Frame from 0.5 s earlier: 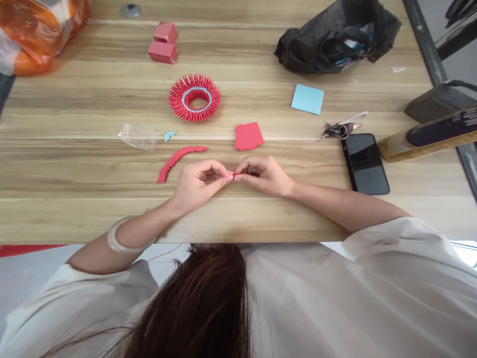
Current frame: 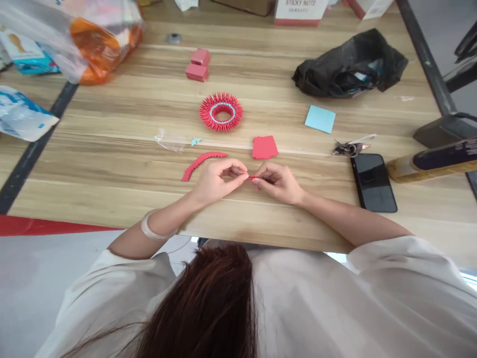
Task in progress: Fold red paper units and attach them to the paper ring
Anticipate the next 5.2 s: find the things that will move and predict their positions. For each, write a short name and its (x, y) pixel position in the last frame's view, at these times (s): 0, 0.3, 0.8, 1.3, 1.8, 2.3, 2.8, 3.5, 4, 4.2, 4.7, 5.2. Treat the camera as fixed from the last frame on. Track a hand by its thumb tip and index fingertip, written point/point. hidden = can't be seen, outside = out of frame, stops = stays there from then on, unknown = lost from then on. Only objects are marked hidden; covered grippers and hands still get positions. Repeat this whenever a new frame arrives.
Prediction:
small folded red paper unit: (253, 178) (257, 178) (287, 190) (261, 175) (304, 191) (252, 173) (252, 170) (252, 172) (251, 171) (250, 171) (254, 171) (249, 174)
curved strip of red paper units: (200, 160) (200, 160) (200, 160) (200, 160) (200, 160) (200, 160) (222, 160) (226, 171) (227, 172) (227, 172) (225, 173) (227, 176)
left hand: (250, 178)/(247, 175) (224, 178)/(220, 173) (201, 200)/(198, 199) (192, 203)/(192, 202) (213, 216)/(214, 217) (223, 177)/(226, 172) (228, 163)/(228, 161) (242, 172)/(241, 173) (244, 175)/(242, 174) (242, 178)/(241, 175) (238, 177)/(238, 175) (243, 182)/(241, 177)
right hand: (253, 183)/(257, 182) (259, 183)/(258, 178) (288, 190)/(275, 174) (257, 185)/(251, 180) (311, 191)/(267, 170) (252, 176)/(252, 172) (252, 175)/(253, 173) (253, 179)/(251, 172) (255, 175)/(255, 170) (254, 175)/(253, 171) (253, 176)/(255, 171) (252, 181)/(254, 180)

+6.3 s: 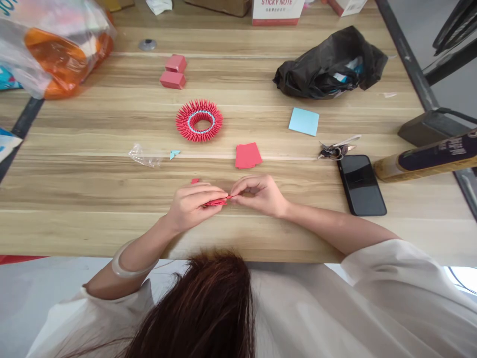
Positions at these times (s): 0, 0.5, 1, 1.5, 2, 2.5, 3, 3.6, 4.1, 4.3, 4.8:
small folded red paper unit: (230, 197) (229, 196) (229, 191) (231, 191) (234, 192) (232, 194) (232, 191) (232, 188) (231, 187) (231, 188) (231, 191)
right hand: (231, 200)/(230, 200) (231, 200)/(228, 199) (236, 196)/(233, 193) (235, 197)/(235, 192) (234, 197)/(230, 191) (235, 197)/(235, 195) (234, 198)/(233, 191) (234, 195)/(231, 187) (234, 195)/(229, 184) (235, 196)/(230, 186) (236, 194)/(233, 191)

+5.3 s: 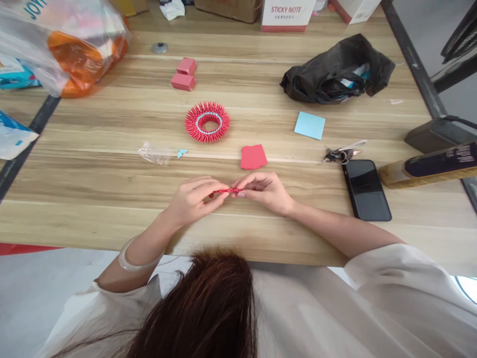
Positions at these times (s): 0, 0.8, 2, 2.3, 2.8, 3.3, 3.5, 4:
curved strip of red paper units: (220, 192) (220, 194) (221, 194) (222, 196) (222, 196) (222, 196) (186, 178) (187, 178)

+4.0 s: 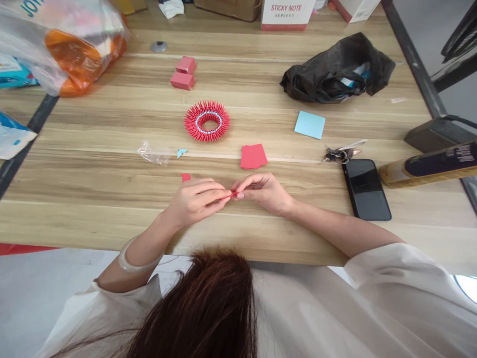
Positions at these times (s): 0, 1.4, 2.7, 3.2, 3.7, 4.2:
curved strip of red paper units: (186, 178) (184, 179) (174, 185) (174, 182) (191, 170) (198, 167)
left hand: (226, 200)/(231, 197) (226, 201)/(230, 198) (228, 198)/(227, 199) (229, 197)/(227, 198) (201, 175)/(200, 176) (202, 174)/(205, 174)
right hand: (239, 199)/(239, 193) (240, 201)/(242, 193) (237, 198)/(235, 196) (239, 196)/(233, 199) (249, 169)/(250, 152) (249, 169)/(248, 153)

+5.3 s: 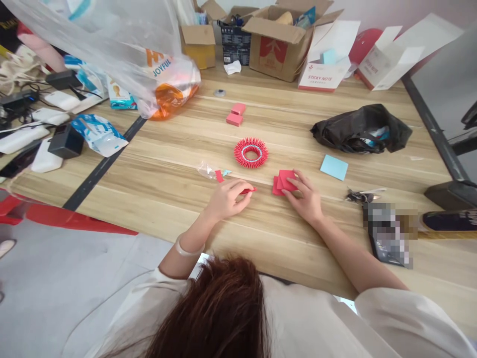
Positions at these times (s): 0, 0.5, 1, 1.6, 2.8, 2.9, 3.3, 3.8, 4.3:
curved strip of red paper units: (221, 178) (219, 177) (242, 192) (217, 175) stops
red paper slip: (287, 179) (286, 178) (302, 235) (278, 172) (263, 193) (263, 193) (264, 196) (260, 195) (260, 197)
pile of red paper slips: (280, 186) (280, 186) (292, 182) (282, 184) (283, 175) stops
left hand: (249, 194)/(253, 193) (248, 190)/(253, 182) (247, 193)/(253, 172) (245, 190)/(249, 188) (259, 199)/(260, 197) stops
right hand: (284, 191)/(286, 181) (286, 189)/(283, 181) (310, 232)/(303, 212) (285, 184)/(275, 178) (267, 197)/(267, 186) (267, 196)/(266, 191) (265, 196)/(263, 195) (328, 292)/(305, 243) (268, 194)/(265, 199)

